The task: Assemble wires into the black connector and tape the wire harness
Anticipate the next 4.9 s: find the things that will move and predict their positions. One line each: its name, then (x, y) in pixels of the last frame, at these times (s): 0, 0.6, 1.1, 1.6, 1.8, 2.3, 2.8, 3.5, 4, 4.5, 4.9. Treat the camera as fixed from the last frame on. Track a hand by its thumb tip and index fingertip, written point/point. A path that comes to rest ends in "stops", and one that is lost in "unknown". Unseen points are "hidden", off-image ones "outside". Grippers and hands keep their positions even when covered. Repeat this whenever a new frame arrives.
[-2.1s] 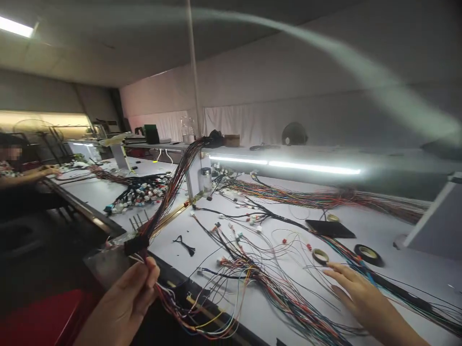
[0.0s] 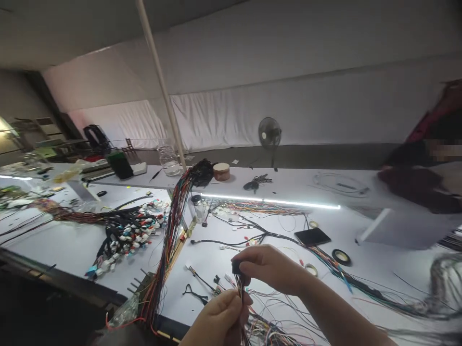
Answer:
wire harness with black connector: (240, 286) (274, 276) (280, 276) (285, 276) (266, 269) (239, 272) (241, 269) (244, 265) (243, 270) (242, 276) (243, 276)
black tape roll: (341, 257) (341, 257) (341, 255) (301, 275) (279, 277) (258, 272) (266, 261) (265, 268) (262, 270) (259, 273) (263, 262)
right hand: (239, 268)/(230, 271) (281, 270)/(267, 252) (352, 261)/(344, 254) (322, 268)/(314, 259) (294, 285)/(291, 273) (264, 279)/(262, 284) (273, 267)/(266, 259) (274, 273)/(266, 268) (271, 277)/(263, 266) (268, 279)/(258, 266) (264, 263)/(260, 257)

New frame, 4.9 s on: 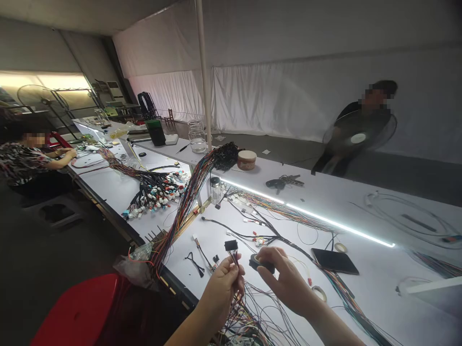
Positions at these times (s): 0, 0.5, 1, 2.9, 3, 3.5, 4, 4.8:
wire harness with black connector: (237, 271) (243, 269) (247, 271) outside outside (149, 333) (157, 328) (163, 299)
black tape roll: (263, 263) (256, 270) (255, 267) outside outside outside outside (154, 334)
left hand: (242, 264)/(242, 257) (252, 276)/(256, 261) (248, 267)/(253, 260) (123, 339)/(143, 332) (141, 330)/(158, 322) (142, 317)/(159, 303) (148, 327)/(159, 321) (144, 299)/(153, 288)
right hand: (263, 269)/(260, 262) (255, 275)/(257, 278) (252, 260)/(254, 261) (226, 310)/(207, 286) (219, 318)/(194, 289) (171, 344)/(141, 318) (168, 307)/(165, 295) (181, 300)/(170, 280)

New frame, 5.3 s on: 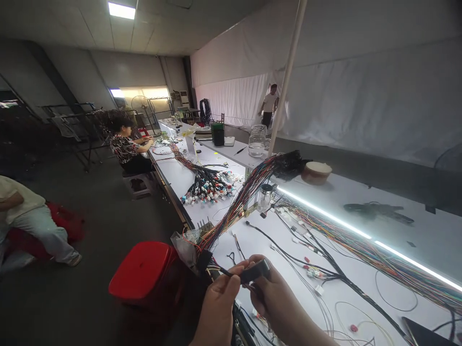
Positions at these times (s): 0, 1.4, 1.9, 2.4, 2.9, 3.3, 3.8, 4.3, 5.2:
wire harness with black connector: (228, 274) (240, 262) (258, 253) (271, 279) (268, 263) (263, 261) (262, 260) (265, 261) (268, 258)
black tape roll: (255, 272) (249, 300) (274, 306) (266, 293) (293, 270) (288, 270) (300, 311) (311, 273) (267, 297)
left hand: (233, 273)/(242, 267) (251, 259)/(267, 267) (264, 255)/(268, 249) (264, 260)/(271, 258) (261, 247)/(269, 248) (269, 261)/(279, 259) (270, 252)/(266, 262) (271, 257)/(280, 260) (275, 245)/(276, 240)
right hand: (249, 262)/(248, 269) (252, 298)/(256, 305) (270, 290)/(271, 270) (279, 298)/(271, 267) (287, 262)/(279, 260) (284, 262)/(277, 264) (301, 303)/(301, 293) (313, 263)/(304, 257) (276, 290)/(259, 280)

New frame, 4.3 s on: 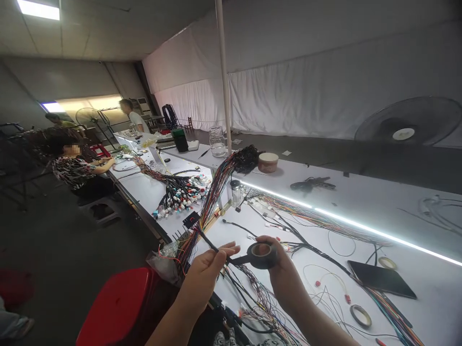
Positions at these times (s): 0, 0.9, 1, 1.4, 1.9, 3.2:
wire harness with black connector: (222, 258) (226, 253) (226, 254) (216, 253) (227, 246) (227, 253)
black tape roll: (262, 255) (228, 290) (228, 290) (224, 262) (246, 244) (233, 287)
left hand: (226, 251)/(237, 252) (227, 240)/(232, 234) (224, 241)/(230, 235) (219, 251)/(228, 249) (214, 232)/(222, 232) (232, 256)/(239, 258)
right hand: (262, 246)/(258, 242) (237, 280)/(218, 277) (237, 279)/(224, 275) (242, 262)/(233, 263) (248, 241)/(239, 248) (245, 272)/(240, 255)

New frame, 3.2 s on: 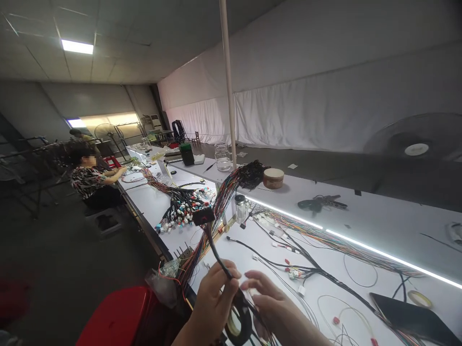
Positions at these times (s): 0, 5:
wire harness with black connector: (231, 279) (245, 286)
black tape roll: (238, 322) (258, 341)
left hand: (236, 284)/(244, 287) (256, 297)/(256, 302)
right hand: (251, 304)/(245, 281) (312, 336)/(302, 314)

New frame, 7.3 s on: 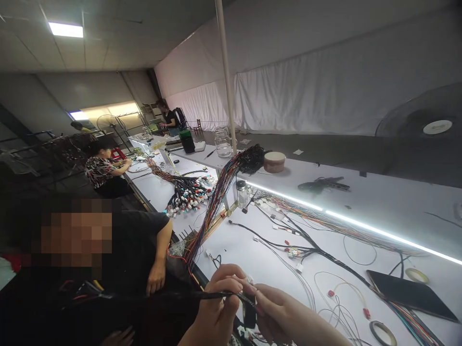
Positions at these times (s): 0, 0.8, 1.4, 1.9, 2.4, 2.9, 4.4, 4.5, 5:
wire harness with black connector: (225, 294) (235, 288) (242, 287) (245, 290) (241, 292) (250, 317) (258, 303) (256, 303) (258, 309)
black tape roll: (249, 309) (270, 288) (262, 325) (260, 325) (260, 330) (274, 290) (278, 290) (273, 315) (279, 312)
left hand: (236, 298)/(246, 293) (246, 294)/(257, 291) (249, 288)/(258, 288) (246, 290)/(254, 288) (243, 298)/(253, 289) (273, 319)/(281, 316) (276, 308)/(283, 305) (273, 305)/(281, 302) (277, 314)/(284, 305)
right hand: (253, 295)/(246, 305) (260, 291)/(256, 290) (268, 311)/(257, 297) (271, 330)/(263, 314) (273, 323)/(264, 300) (270, 296)/(263, 278) (277, 293)/(271, 273) (279, 307)/(269, 276) (273, 306)/(268, 291)

